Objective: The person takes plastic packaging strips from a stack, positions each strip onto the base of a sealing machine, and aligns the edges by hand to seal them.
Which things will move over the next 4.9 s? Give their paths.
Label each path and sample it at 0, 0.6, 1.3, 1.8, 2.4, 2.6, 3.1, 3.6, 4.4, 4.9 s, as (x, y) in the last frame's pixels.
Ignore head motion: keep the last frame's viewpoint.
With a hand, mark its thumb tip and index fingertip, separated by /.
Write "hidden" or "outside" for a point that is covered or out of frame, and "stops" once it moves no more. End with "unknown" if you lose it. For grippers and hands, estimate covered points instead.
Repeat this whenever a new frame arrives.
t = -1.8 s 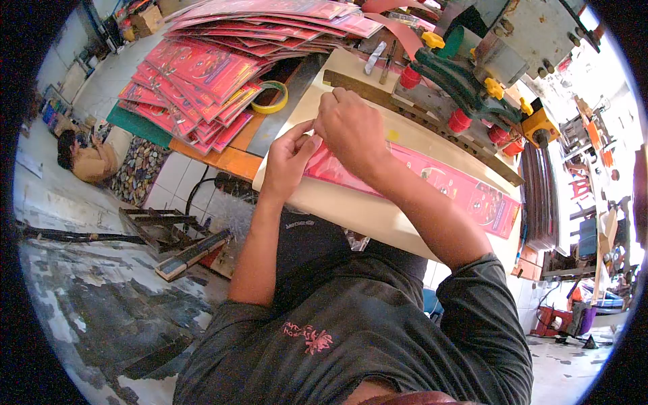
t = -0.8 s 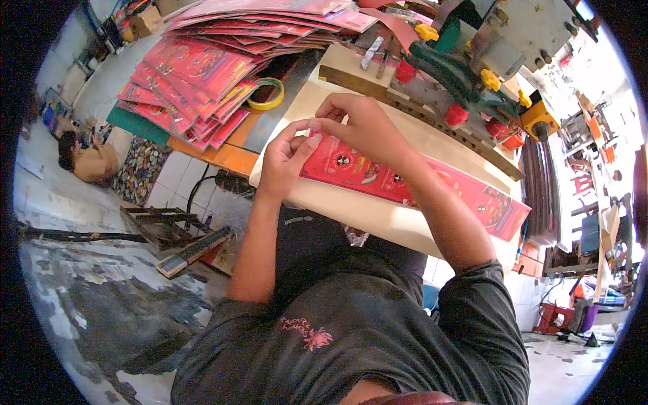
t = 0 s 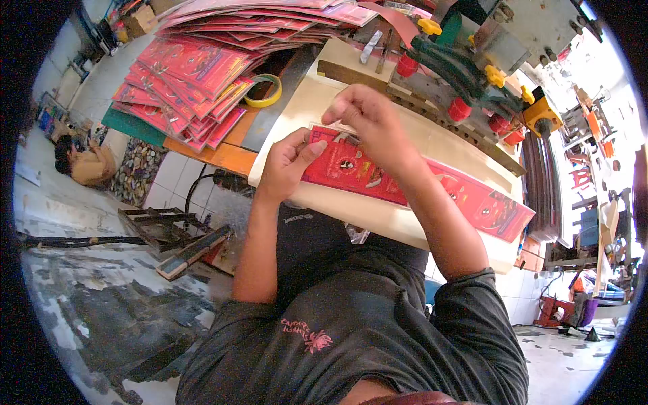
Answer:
long red printed packaging strip: (403, 187) (406, 169) (406, 174) (397, 181) (312, 190) (287, 210) (273, 213) (316, 201) (336, 204) (287, 193)
thin clear plastic edge trim: (336, 130) (535, 172) (456, 169) (478, 218) (570, 252) (558, 252) hidden hidden hidden hidden
thin clear plastic edge trim: hidden hidden hidden hidden hidden hidden hidden (521, 240) (527, 235) (548, 233)
left hand: (320, 142)/(326, 138) (303, 135)/(308, 133) (296, 137)/(299, 121) (295, 136)/(298, 133) (195, 141)/(193, 130) (181, 150)/(179, 139) (166, 152)/(169, 137) (174, 151)/(181, 138) (185, 152)/(190, 139) (171, 157)/(173, 145)
right hand: (338, 100)/(336, 108) (586, 182)/(582, 180) (446, 180)/(461, 178) (495, 189)/(484, 202) (577, 266)/(575, 260) (577, 259)/(575, 248) (533, 228)/(519, 230) (511, 235)/(501, 221) (542, 230)/(531, 242) (564, 241)/(558, 253)

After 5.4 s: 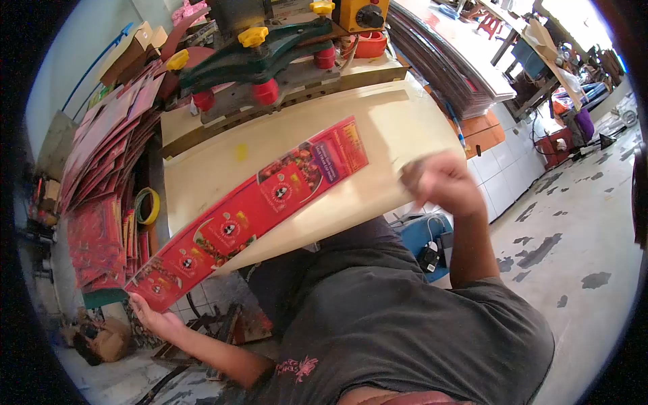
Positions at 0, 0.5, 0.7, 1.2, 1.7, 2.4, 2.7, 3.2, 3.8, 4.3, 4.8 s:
long red printed packaging strip: (239, 220) (246, 214) (249, 213) (271, 197) (297, 179) stops
thin clear plastic edge trim: (412, 182) (325, 257) (317, 262) hidden hidden hidden hidden hidden hidden hidden hidden
left hand: (131, 295)/(131, 287) (138, 293)/(137, 283) (140, 291)/(140, 282) (158, 271)/(156, 259) (163, 231)/(160, 229) outside outside outside outside outside outside
right hand: (425, 186)/(419, 199) (343, 272)/(338, 266) (343, 273)/(329, 260) (401, 133)/(399, 127) (418, 122)/(422, 122) stops

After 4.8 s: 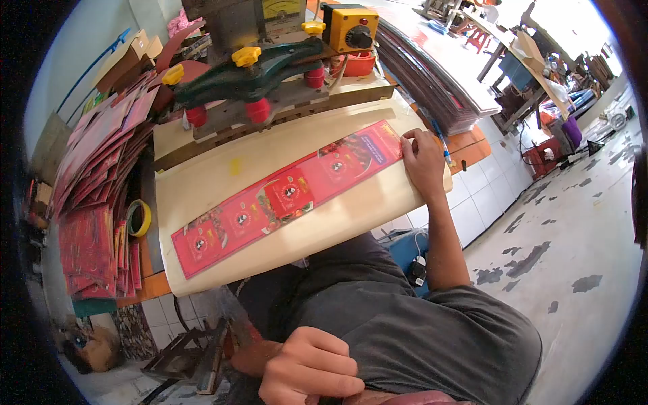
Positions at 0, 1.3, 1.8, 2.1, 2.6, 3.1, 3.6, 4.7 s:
left hand: outside (352, 383)/(399, 330) outside outside/(292, 391) (267, 289)/(250, 279) (234, 248)/(225, 240) (225, 240)/(215, 235) (252, 304)/(240, 300)

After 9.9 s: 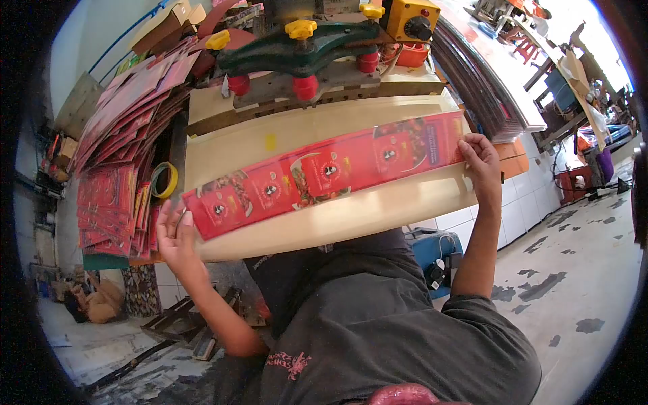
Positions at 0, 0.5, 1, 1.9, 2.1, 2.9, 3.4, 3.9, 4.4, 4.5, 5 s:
long red printed packaging strip: (322, 172) (325, 186) (324, 181) (182, 217) (124, 176) (113, 106) (113, 105) (121, 99) stops
left hand: (188, 214)/(171, 201) (182, 212)/(173, 200) (191, 208)/(188, 202) (163, 251)/(157, 230) (93, 213)/(92, 199) (147, 96)/(141, 84) (187, 85)/(181, 64) (174, 80)/(180, 64) (172, 81)/(175, 63) (173, 81)/(175, 63) (175, 94)/(170, 71)
right hand: (462, 143)/(462, 141) (476, 153)/(475, 148) (467, 149)/(461, 155) (393, 180)/(382, 192) (393, 163)/(391, 170) (389, 166)/(389, 170) (388, 166)/(389, 169) (390, 167)/(391, 169) (390, 166)/(391, 169) (390, 166)/(391, 169) (395, 170)/(394, 165)

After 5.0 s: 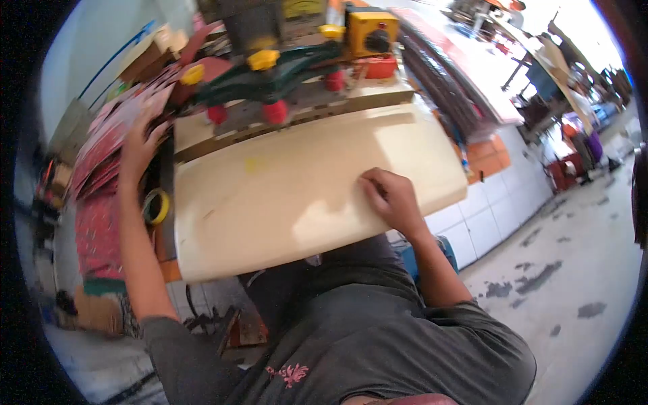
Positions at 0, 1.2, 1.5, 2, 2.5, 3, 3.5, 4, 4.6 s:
long red printed packaging strip: hidden (461, 63) (461, 63) (462, 62) (467, 60) (462, 51) (483, 40) (518, 73) (400, 161)
left hand: (161, 125)/(155, 103) (163, 248)/(158, 232) (172, 249)/(169, 234) unknown
right hand: (368, 182)/(367, 177) (523, 116)/(520, 117) (524, 114)/(522, 116) (521, 108)/(522, 118) (526, 100)/(521, 109) (521, 94)/(518, 95) (530, 95)/(526, 85) (535, 170)/(530, 162) (514, 167)/(504, 151)

